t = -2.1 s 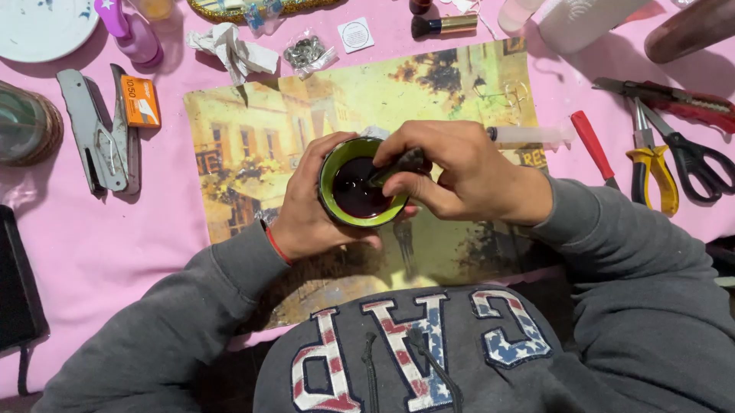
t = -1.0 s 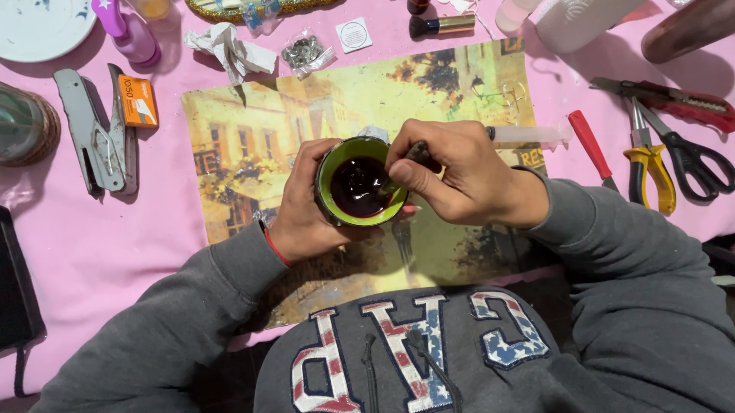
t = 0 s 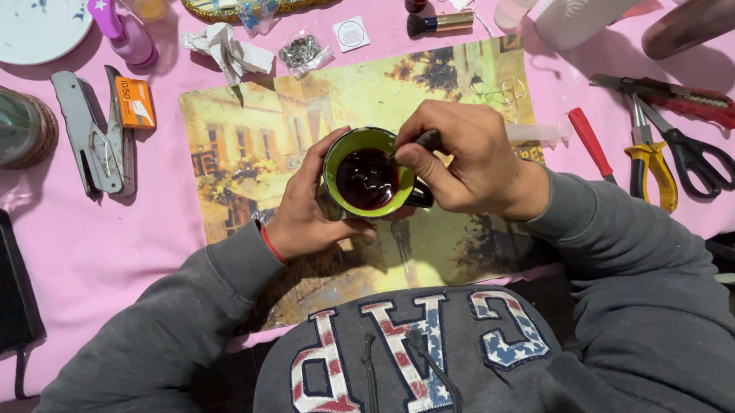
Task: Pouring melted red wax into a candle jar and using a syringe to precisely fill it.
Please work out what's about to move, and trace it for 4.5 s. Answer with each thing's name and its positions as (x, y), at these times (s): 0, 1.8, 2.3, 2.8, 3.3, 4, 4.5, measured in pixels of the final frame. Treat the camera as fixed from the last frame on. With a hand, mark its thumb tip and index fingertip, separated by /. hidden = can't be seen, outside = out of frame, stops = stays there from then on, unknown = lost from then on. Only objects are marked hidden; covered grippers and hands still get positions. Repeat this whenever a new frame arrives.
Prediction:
green and black mug: (369, 174) (366, 174) (356, 160) (398, 134) (412, 139) stops
metal spoon with dark handle: (402, 156) (393, 141) (412, 90) (412, 90) (412, 90) (412, 90) (419, 109)
clear glass candle jar: (149, 7) (145, 18) (248, 131) (310, 154) (337, 180) (347, 188) (348, 179)
wooden stick wick holder: hidden hidden (228, 100) (305, 136) (332, 173) (335, 182) (340, 171)
left hand: (378, 230)/(348, 130) outside (283, 133)/(143, 66) (346, 173)/(249, 92) (371, 208)/(323, 144) (379, 217)/(354, 167) (360, 205)/(335, 152)
right hand: (396, 144)/(398, 147) (427, 141)/(395, 126) (398, 192)/(403, 179) (443, 150)/(442, 143) (396, 156)/(380, 132) (381, 142)/(342, 123) (410, 89)/(417, 93)

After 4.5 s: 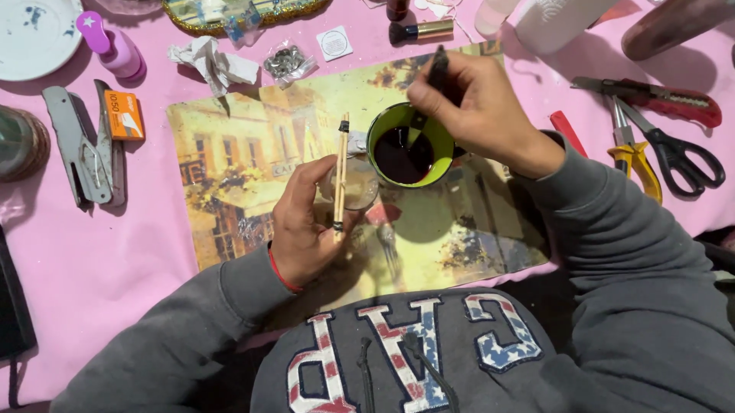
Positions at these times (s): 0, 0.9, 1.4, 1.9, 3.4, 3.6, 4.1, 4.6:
metal spoon with dark handle: (420, 115) (467, 106) (474, 105) (479, 98) (460, 103) (451, 86) (464, 99) (452, 126)
clear glass candle jar: (350, 187) (353, 172) (356, 174) (358, 175) (353, 182) (352, 180) (339, 167) (343, 165)
wooden stick wick holder: (341, 177) (342, 166) (350, 167) (354, 166) (350, 164) (348, 164) (323, 157) (328, 155)
left hand: (362, 210)/(336, 158) (341, 212)/(333, 155) (360, 209)/(337, 155) (361, 211)/(338, 155) (358, 211)/(340, 155) (379, 213)/(345, 156) (374, 210)/(340, 154) (375, 208)/(336, 152)
right hand: (411, 94)/(418, 98) (520, 53)/(503, 79) (531, 47)/(514, 72) (536, 39)/(520, 65) (515, 31)/(505, 49) (515, 6)/(496, 44) (508, 51)/(497, 72) (480, 90)/(474, 107)

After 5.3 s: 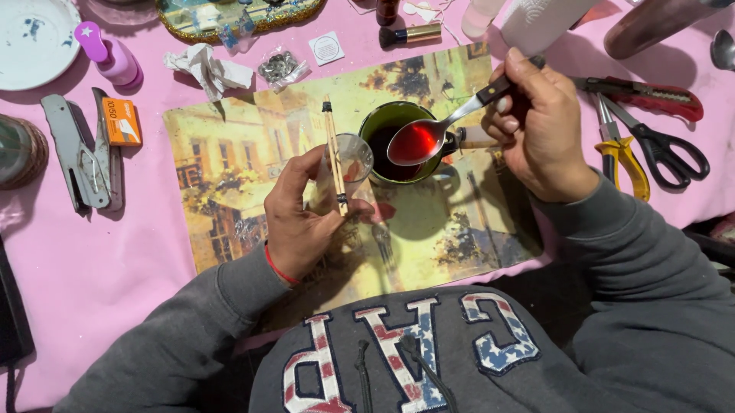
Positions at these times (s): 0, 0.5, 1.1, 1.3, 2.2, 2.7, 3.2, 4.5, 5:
metal spoon with dark handle: (466, 108) (470, 107) (448, 82) (441, 85) (475, 84) (445, 130) (454, 123) (472, 108) (477, 101)
wooden stick wick holder: (334, 156) (340, 156) (352, 157) (350, 156) (335, 162) (329, 159) (329, 158) (337, 160) (339, 160)
right hand: (519, 54)/(503, 78) (522, 49)/(506, 75) (501, 7)/(484, 43) (491, 8)/(477, 48) (541, 21)/(519, 54) (471, 96)/(467, 112) (503, 73)/(485, 94) (527, 54)/(511, 76) (536, 44)/(518, 68)

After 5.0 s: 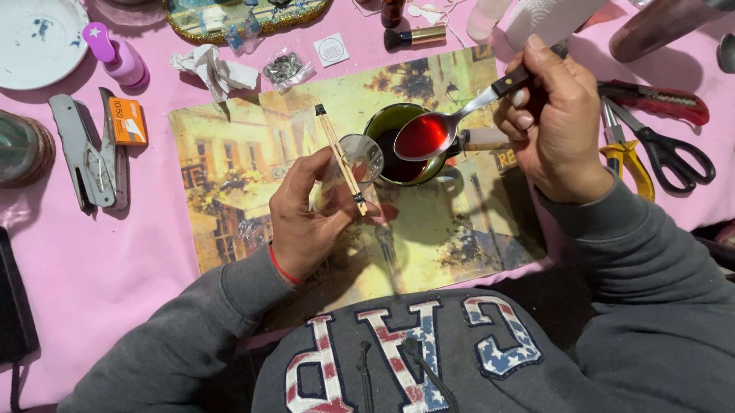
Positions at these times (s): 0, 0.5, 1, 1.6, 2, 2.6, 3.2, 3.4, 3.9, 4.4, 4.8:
metal spoon with dark handle: (480, 100) (451, 90) (421, 145) (457, 71) (466, 112) (452, 121) (473, 105) (477, 103) (486, 87) (454, 82) (434, 148)
clear glass candle jar: (351, 166) (351, 173) (354, 171) (345, 168) (325, 162) (329, 160) (356, 165) (358, 164) (360, 164) (354, 171) (356, 170)
wooden stick wick holder: (341, 158) (347, 159) (346, 161) (327, 158) (291, 142) (303, 152) (344, 156) (347, 156) stops
left hand: (351, 203)/(336, 154) (358, 204)/(340, 152) (356, 207)/(341, 155) (377, 214)/(341, 151) (344, 195)/(329, 144) (355, 197)/(333, 141) (342, 203)/(337, 145) (345, 203)/(341, 146) stops
right hand: (541, 42)/(522, 66) (511, 15)/(491, 48) (442, 126)/(448, 118) outside/(495, 29) (517, 59)/(504, 83) (503, 73)/(484, 94) (531, 49)/(513, 73) (537, 45)/(519, 70) (555, 18)/(529, 50) outside/(500, 33) (455, 131)/(465, 115)

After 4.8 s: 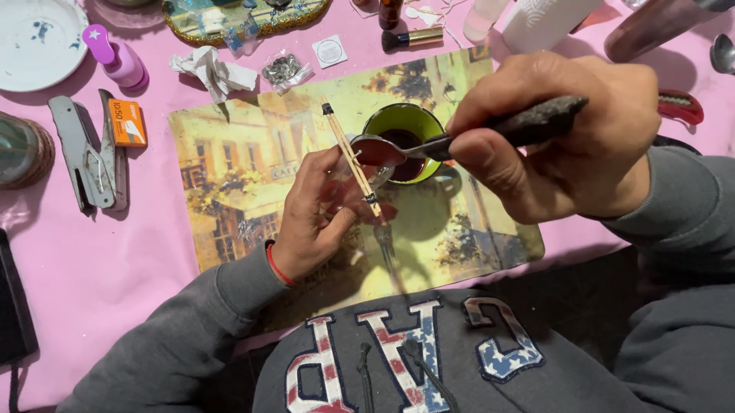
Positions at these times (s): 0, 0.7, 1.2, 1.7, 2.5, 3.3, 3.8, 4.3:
metal spoon with dark handle: (436, 148) (479, 87) (447, 128) (454, 125) (486, 82) (428, 140) (461, 78) (451, 130)
clear glass candle jar: (357, 170) (348, 158) (339, 157) (341, 157) (355, 157) stops
wooden stick wick holder: (351, 158) (327, 149) (312, 146) (317, 146) (343, 147) (346, 148) (338, 150) (333, 149)
left hand: (346, 208)/(348, 148) (341, 205)/(343, 143) (346, 204)/(337, 141) (347, 200)/(338, 140) (341, 201)/(335, 141) (351, 198)/(340, 142) stops
right hand: (457, 131)/(467, 115) (544, 29)/(521, 57) (477, 94)/(472, 109) (506, 78)/(486, 96) (557, 15)/(529, 47) (445, 122)/(458, 107) (537, 7)/(506, 38) (481, 97)/(479, 114)

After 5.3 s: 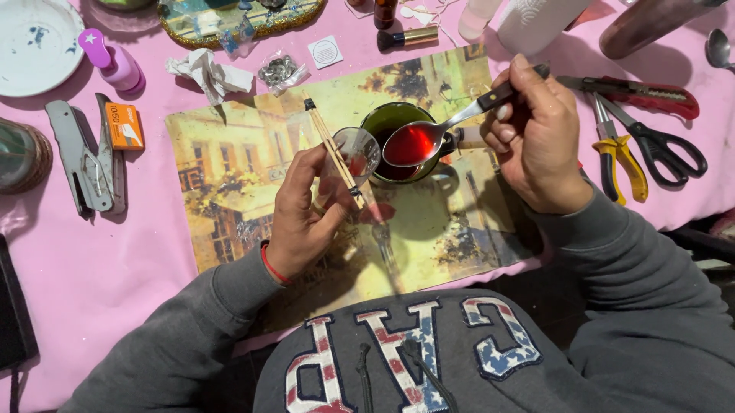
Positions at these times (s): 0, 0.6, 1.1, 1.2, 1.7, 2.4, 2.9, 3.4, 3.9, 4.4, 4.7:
metal spoon with dark handle: (466, 112) (480, 89) (430, 94) (429, 99) (435, 87) (445, 123) (446, 123) (460, 109) (473, 91) (477, 75) (447, 83)
clear glass candle jar: (349, 159) (351, 161) (350, 168) (350, 167) (347, 166) (332, 154) (337, 157) (344, 158) (348, 160) (351, 160) (350, 168)
wooden stick wick holder: (334, 153) (341, 153) (342, 153) (342, 153) (338, 153) (306, 145) (312, 145) (324, 149) (332, 151) (339, 151) (343, 152)
right hand: (526, 60)/(506, 83) (549, 22)/(522, 54) (484, 15)/(472, 53) (461, 36)/(459, 59) (496, 4)/(491, 32) (481, 84)/(477, 102) (495, 75)/(479, 96) (518, 56)/(501, 79) (541, 31)/(516, 58) (548, 7)/(519, 39) (515, 1)/(491, 37)

